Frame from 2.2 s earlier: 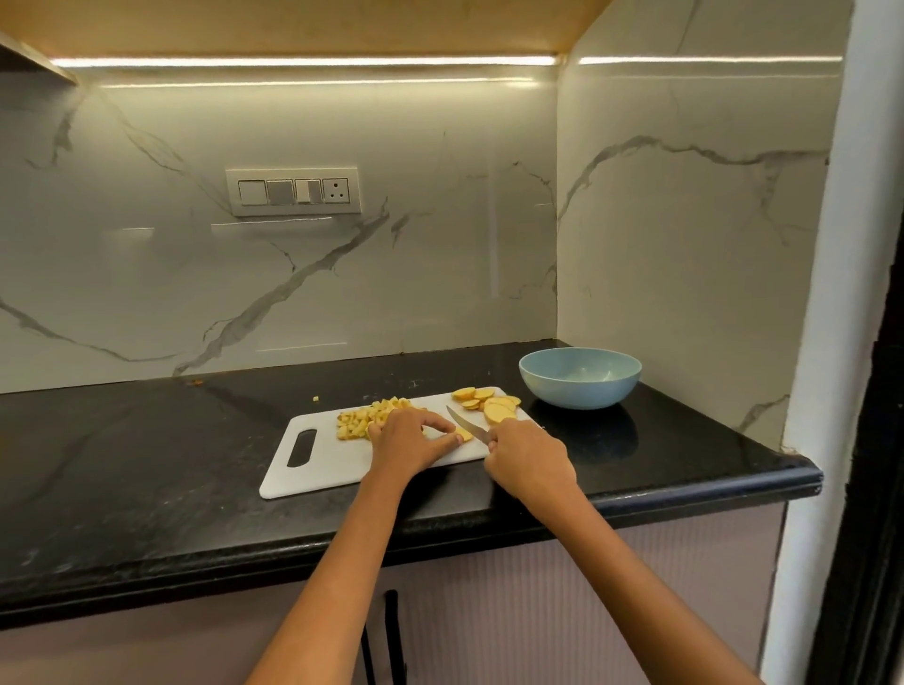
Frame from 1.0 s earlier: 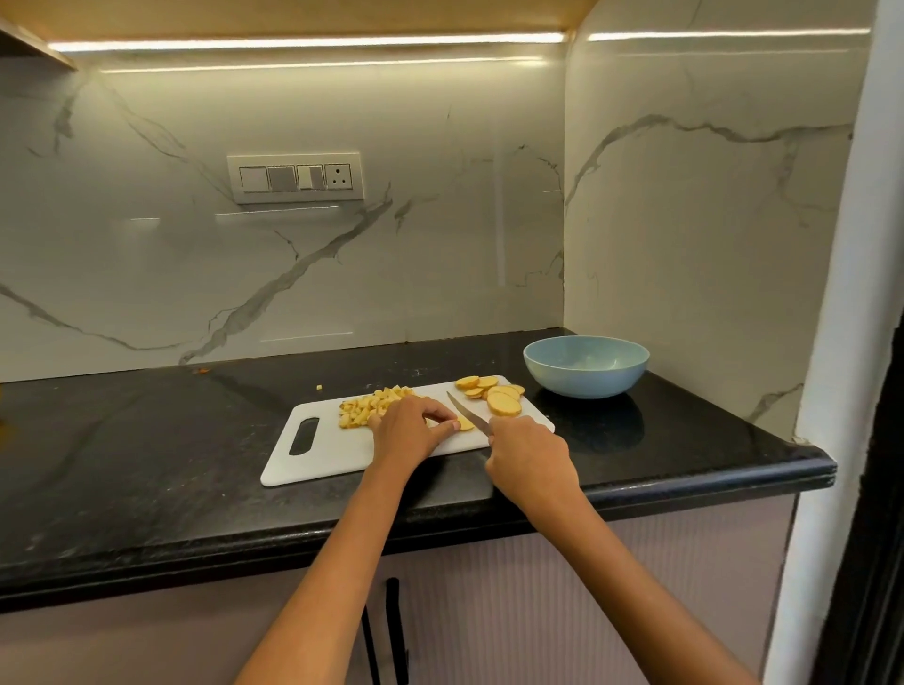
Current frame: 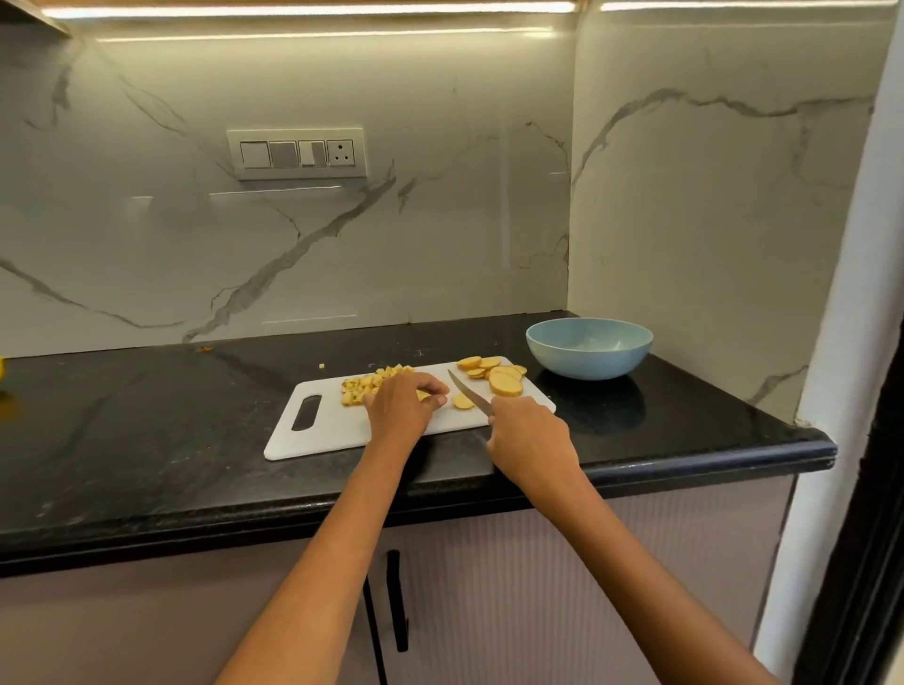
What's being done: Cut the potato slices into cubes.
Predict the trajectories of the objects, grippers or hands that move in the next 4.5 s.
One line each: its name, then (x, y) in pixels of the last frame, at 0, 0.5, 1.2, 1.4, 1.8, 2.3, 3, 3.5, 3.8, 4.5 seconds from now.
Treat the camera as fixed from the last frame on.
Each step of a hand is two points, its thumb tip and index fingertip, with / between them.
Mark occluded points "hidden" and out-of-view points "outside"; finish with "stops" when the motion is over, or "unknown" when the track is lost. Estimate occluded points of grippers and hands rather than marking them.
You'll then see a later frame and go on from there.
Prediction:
small kitchen knife: (477, 400) (472, 405) (489, 380) (497, 364) (494, 366) (490, 377) (487, 403) (493, 388) stops
left hand: (444, 393)/(448, 387) (453, 395)/(456, 394) (451, 398)/(460, 386) (440, 402)/(473, 386) (444, 411)/(487, 389) (459, 399)/(476, 390) (452, 399)/(454, 383) (462, 388)/(462, 382) (468, 400)/(471, 392) (438, 390)/(462, 386)
right hand: (485, 428)/(488, 418) (479, 422)/(477, 409) (502, 394)/(496, 399) (511, 379)/(504, 372) (508, 379)/(501, 370) (500, 390)/(498, 393) (495, 424)/(496, 415) (500, 406)/(503, 397) stops

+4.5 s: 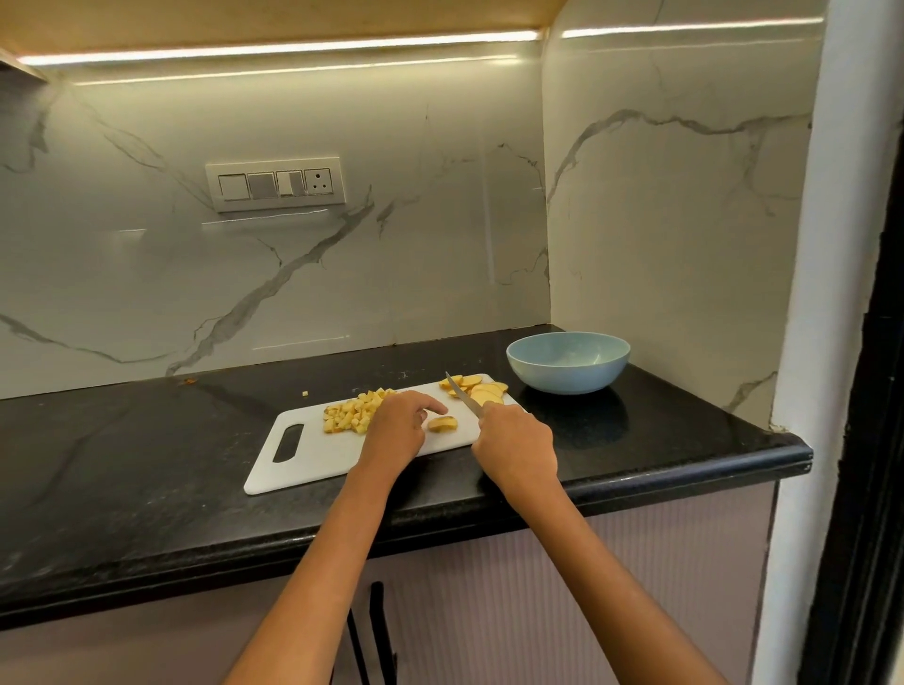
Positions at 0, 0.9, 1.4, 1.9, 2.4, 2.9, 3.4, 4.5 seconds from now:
small kitchen knife: (470, 403) (473, 409) (462, 425) (465, 420) (457, 421) (460, 422) (458, 428) (453, 429)
left hand: (419, 413)/(443, 407) (433, 411)/(440, 403) (435, 421)/(437, 408) (439, 419)/(434, 405) (438, 418)/(437, 406) (441, 425)/(439, 440) (438, 422)/(438, 413) (435, 422)/(433, 414)
right hand: (480, 421)/(481, 415) (480, 430)/(482, 422) (470, 446)/(474, 435) (470, 445)/(473, 431) (461, 451)/(466, 436) (465, 451)/(470, 436) (463, 453)/(466, 439) (459, 460)/(462, 444)

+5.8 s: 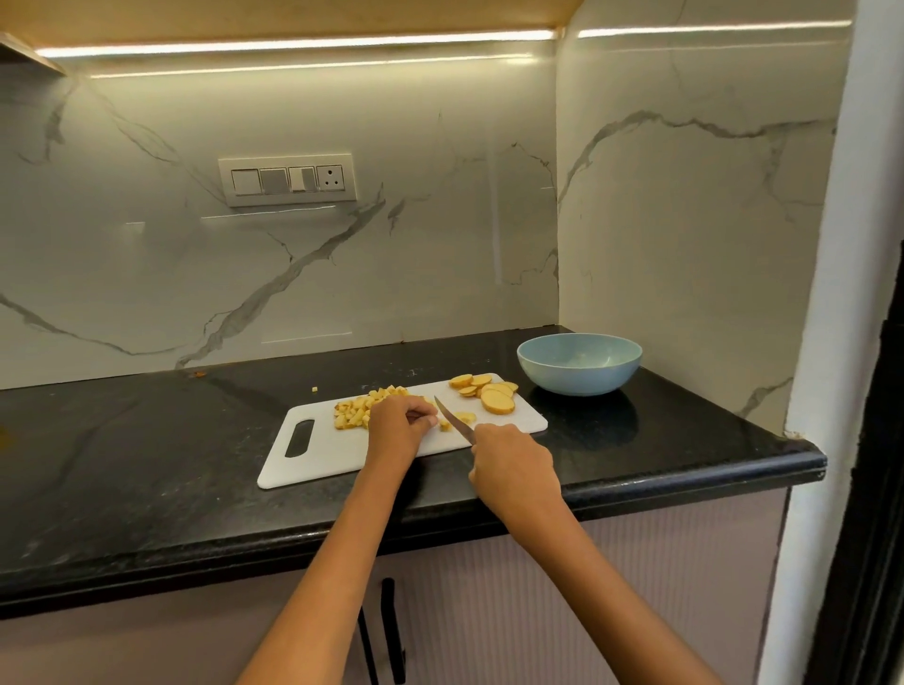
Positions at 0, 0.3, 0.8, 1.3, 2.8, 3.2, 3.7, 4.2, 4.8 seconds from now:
small kitchen knife: (462, 427) (465, 423) (471, 338) (479, 307) (505, 295) (505, 296) (476, 349) (487, 368) (485, 366)
round potato slice stack: (497, 401) (497, 401) (497, 401) (497, 401) (498, 398) (487, 398) (463, 414) stops
left hand: (431, 415)/(433, 407) (441, 420)/(437, 408) (477, 421)/(483, 412) (499, 431)/(486, 424) (513, 407)/(491, 382) (502, 401)/(480, 378) (479, 417)/(457, 396) (460, 393)/(458, 406) (420, 372)/(413, 401)
right hand: (471, 452)/(473, 434) (471, 448)/(473, 430) (477, 358)/(483, 331) (482, 322)/(490, 301) (508, 314)/(517, 294) (506, 313)/(517, 293) (487, 358)/(482, 344) (497, 375)/(496, 359) (495, 372)/(492, 358)

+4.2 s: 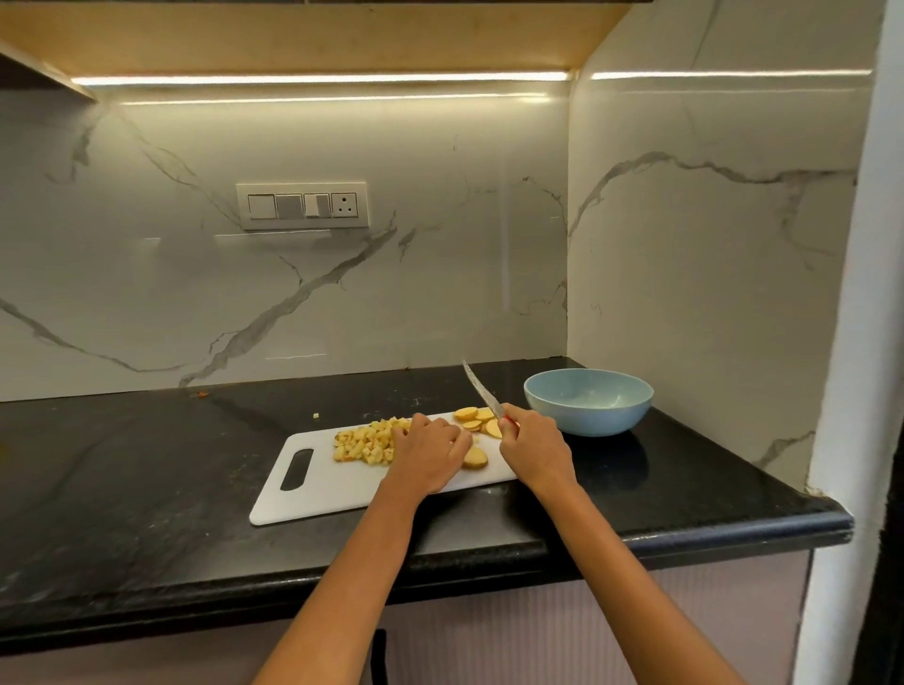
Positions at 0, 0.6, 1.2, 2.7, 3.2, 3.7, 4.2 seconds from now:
small kitchen knife: (493, 404) (491, 401) (484, 443) (492, 457) (472, 452) (488, 461) (483, 463)
left hand: (464, 429)/(462, 441) (423, 405)/(415, 434) (477, 450)/(460, 438) (470, 448)/(461, 443) (472, 449)/(460, 445) (467, 450)/(462, 445) (459, 454)/(459, 453)
right hand: (503, 412)/(503, 394) (501, 409)/(498, 393) (497, 462)/(493, 454) (495, 485)/(498, 465) (484, 472)/(480, 456) (499, 486)/(496, 469) (488, 487)/(490, 471)

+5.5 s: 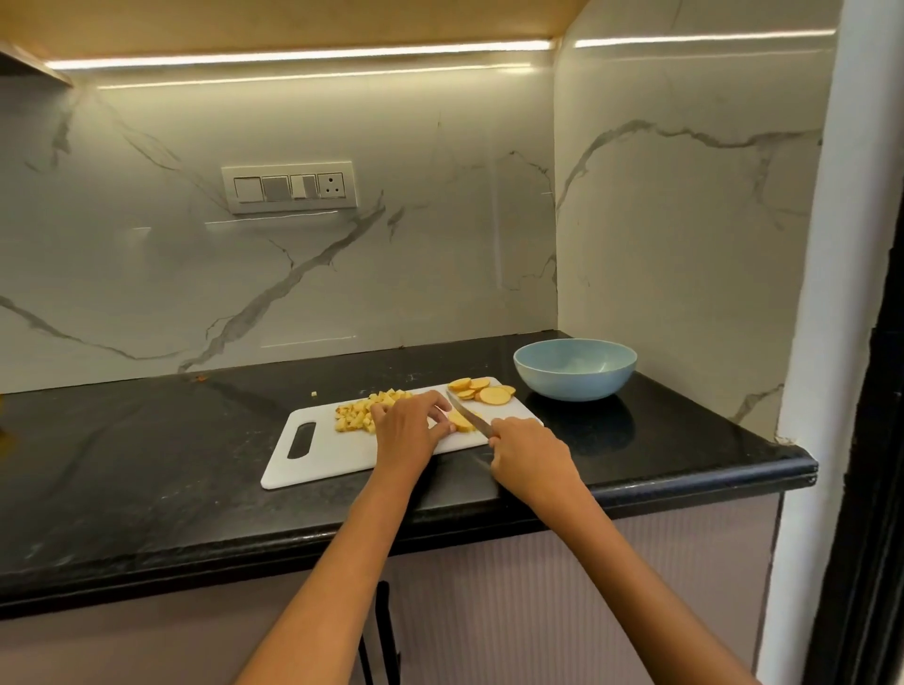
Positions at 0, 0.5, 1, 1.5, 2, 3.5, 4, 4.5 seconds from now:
left hand: (453, 413)/(449, 403) (451, 413)/(455, 413) (452, 415)/(453, 415) (452, 412)/(451, 412) (446, 410)/(450, 409) (453, 420)/(444, 398) (453, 416)/(453, 420) (455, 419)/(452, 431)

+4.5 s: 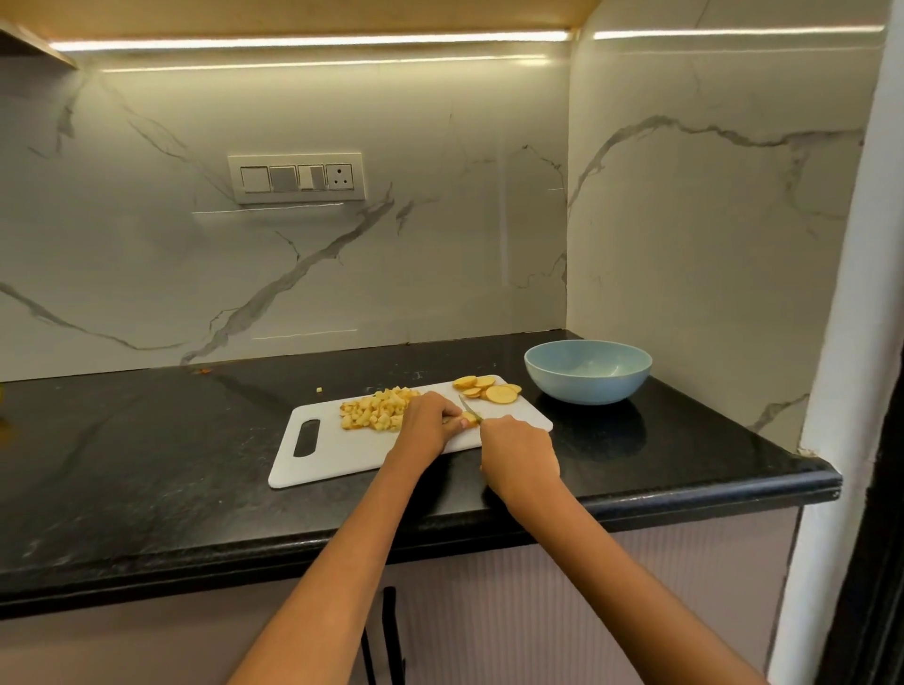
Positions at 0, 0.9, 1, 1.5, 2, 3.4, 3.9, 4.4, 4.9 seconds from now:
left hand: (464, 421)/(462, 433) (459, 420)/(460, 429) (458, 422)/(456, 435) (459, 422)/(456, 431) (452, 419)/(447, 409) (444, 418)/(443, 410) (450, 420)/(448, 413) (444, 418)/(446, 412) (441, 420)/(442, 413)
right hand: (488, 437)/(485, 430) (488, 448)/(486, 435) (483, 439)/(479, 431) (487, 441)/(483, 428) (484, 452)/(484, 436) (480, 456)/(480, 440) (470, 442)/(467, 429) (476, 449)/(475, 437) (476, 452)/(475, 437)

